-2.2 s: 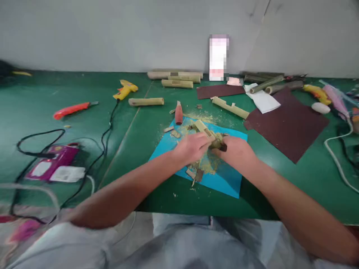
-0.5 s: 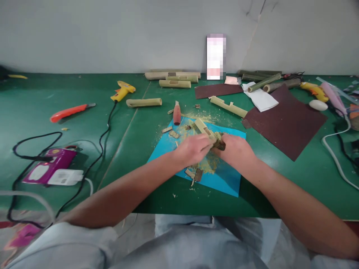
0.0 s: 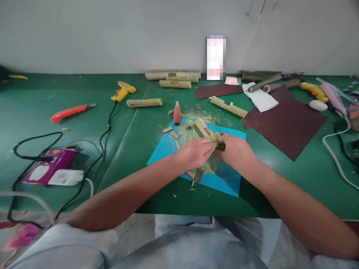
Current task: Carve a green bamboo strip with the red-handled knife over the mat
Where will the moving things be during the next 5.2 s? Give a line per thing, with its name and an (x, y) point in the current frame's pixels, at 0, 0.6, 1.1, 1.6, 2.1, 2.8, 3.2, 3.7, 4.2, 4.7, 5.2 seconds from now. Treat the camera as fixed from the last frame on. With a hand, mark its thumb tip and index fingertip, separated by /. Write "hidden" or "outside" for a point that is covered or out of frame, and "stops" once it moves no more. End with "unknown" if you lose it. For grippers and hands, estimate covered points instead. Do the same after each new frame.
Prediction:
left hand: (212, 143)/(216, 142) (210, 142)/(216, 141) (211, 143)/(216, 141) (209, 139)/(214, 136) (209, 142)/(215, 140) (211, 142)/(215, 141) (211, 143)/(216, 141) (210, 142)/(215, 141) (208, 145)/(215, 143) (209, 143)/(215, 140) (204, 136)/(209, 133)

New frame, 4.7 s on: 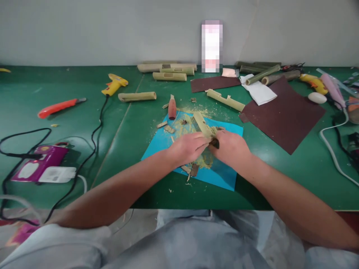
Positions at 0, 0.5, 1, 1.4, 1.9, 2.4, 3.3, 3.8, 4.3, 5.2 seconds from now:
small folded sandpaper piece: hidden hidden hidden hidden (196, 123) (195, 123) (204, 135) (201, 132) (192, 120) (191, 124)
left hand: (204, 137)/(211, 135) (200, 130)/(205, 128) (200, 130)/(205, 127) (199, 131)/(204, 128) (193, 126)/(198, 122) (193, 124)/(196, 124) (206, 136)/(203, 134) (203, 136)/(202, 134) (191, 124)/(192, 122) (194, 124)/(197, 122)
right hand: (211, 142)/(215, 142) (212, 144)/(216, 141) (212, 143)/(216, 143) (212, 143)/(216, 142) (213, 142)/(217, 139) (210, 142)/(213, 137) (209, 138)/(208, 144) (207, 137)/(205, 144) (209, 142)/(215, 134) (213, 142)/(216, 143)

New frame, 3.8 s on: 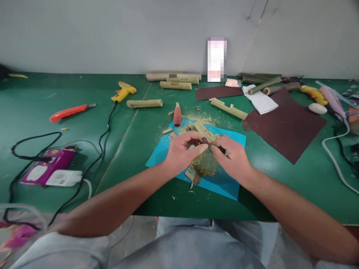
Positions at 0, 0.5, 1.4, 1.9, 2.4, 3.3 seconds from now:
green bamboo tube with cut slot: (206, 133) (210, 139) (210, 140) (210, 141) (210, 140) (208, 139)
small folded sandpaper piece: (205, 141) (196, 129) (195, 132) (198, 137) hidden hidden
left hand: (208, 145)/(206, 143) (195, 132)/(197, 130) (198, 132)/(201, 130) (204, 137)/(206, 136) (205, 137)/(206, 138) unknown
right hand: (211, 146)/(209, 152) (212, 150)/(218, 143) (216, 150)/(219, 152) stops

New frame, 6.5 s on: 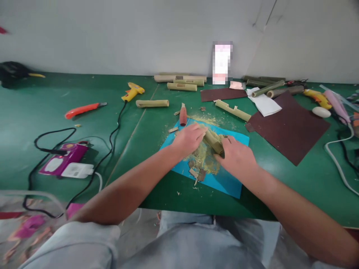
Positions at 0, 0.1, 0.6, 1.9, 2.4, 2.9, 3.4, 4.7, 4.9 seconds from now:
left hand: (203, 132)/(206, 129) (204, 132)/(207, 129) (208, 140)/(213, 138) unknown

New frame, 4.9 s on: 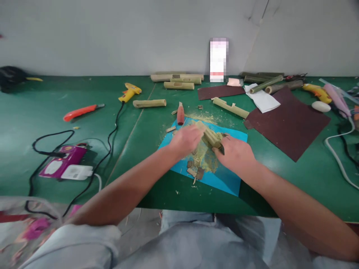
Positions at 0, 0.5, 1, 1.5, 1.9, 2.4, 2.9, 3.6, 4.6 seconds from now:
small folded sandpaper piece: hidden hidden hidden (195, 125) (194, 128) (194, 129) (194, 127) (194, 125) (199, 134)
left hand: (201, 134)/(205, 132) (204, 137)/(207, 137) (206, 140)/(210, 140) (196, 127)/(200, 126) (195, 127)/(200, 123) (198, 129)/(200, 124) (197, 127)/(201, 125) (195, 124)/(200, 124) (205, 136)/(206, 135)
right hand: (216, 147)/(222, 147) (217, 147)/(222, 147) (217, 147)/(222, 148) (216, 148)/(221, 148) (214, 148)/(220, 143) (212, 150)/(216, 144) (212, 150)/(214, 143) (217, 145)/(218, 143) (221, 142)/(216, 139)

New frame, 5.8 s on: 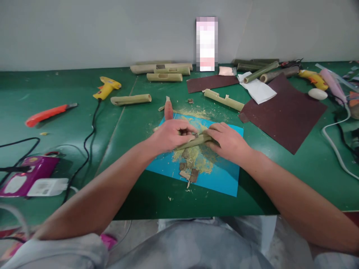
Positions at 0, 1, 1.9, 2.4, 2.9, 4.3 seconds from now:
green bamboo tube with cut slot: (196, 140) (198, 142) (201, 133) (206, 134) (204, 136) (203, 136)
small folded sandpaper piece: (187, 132) (188, 135) (175, 114) (186, 125) (187, 127) (182, 125)
left hand: (195, 135)/(198, 132) (194, 138)/(198, 139) (182, 115)/(184, 114) (189, 125)/(192, 124) (190, 127)/(194, 125) (186, 124)/(189, 122)
right hand: (207, 142)/(205, 137) (208, 142)/(206, 138) (215, 137)/(212, 133) (211, 143)/(214, 139) (207, 147)/(212, 141) (208, 147)/(210, 142)

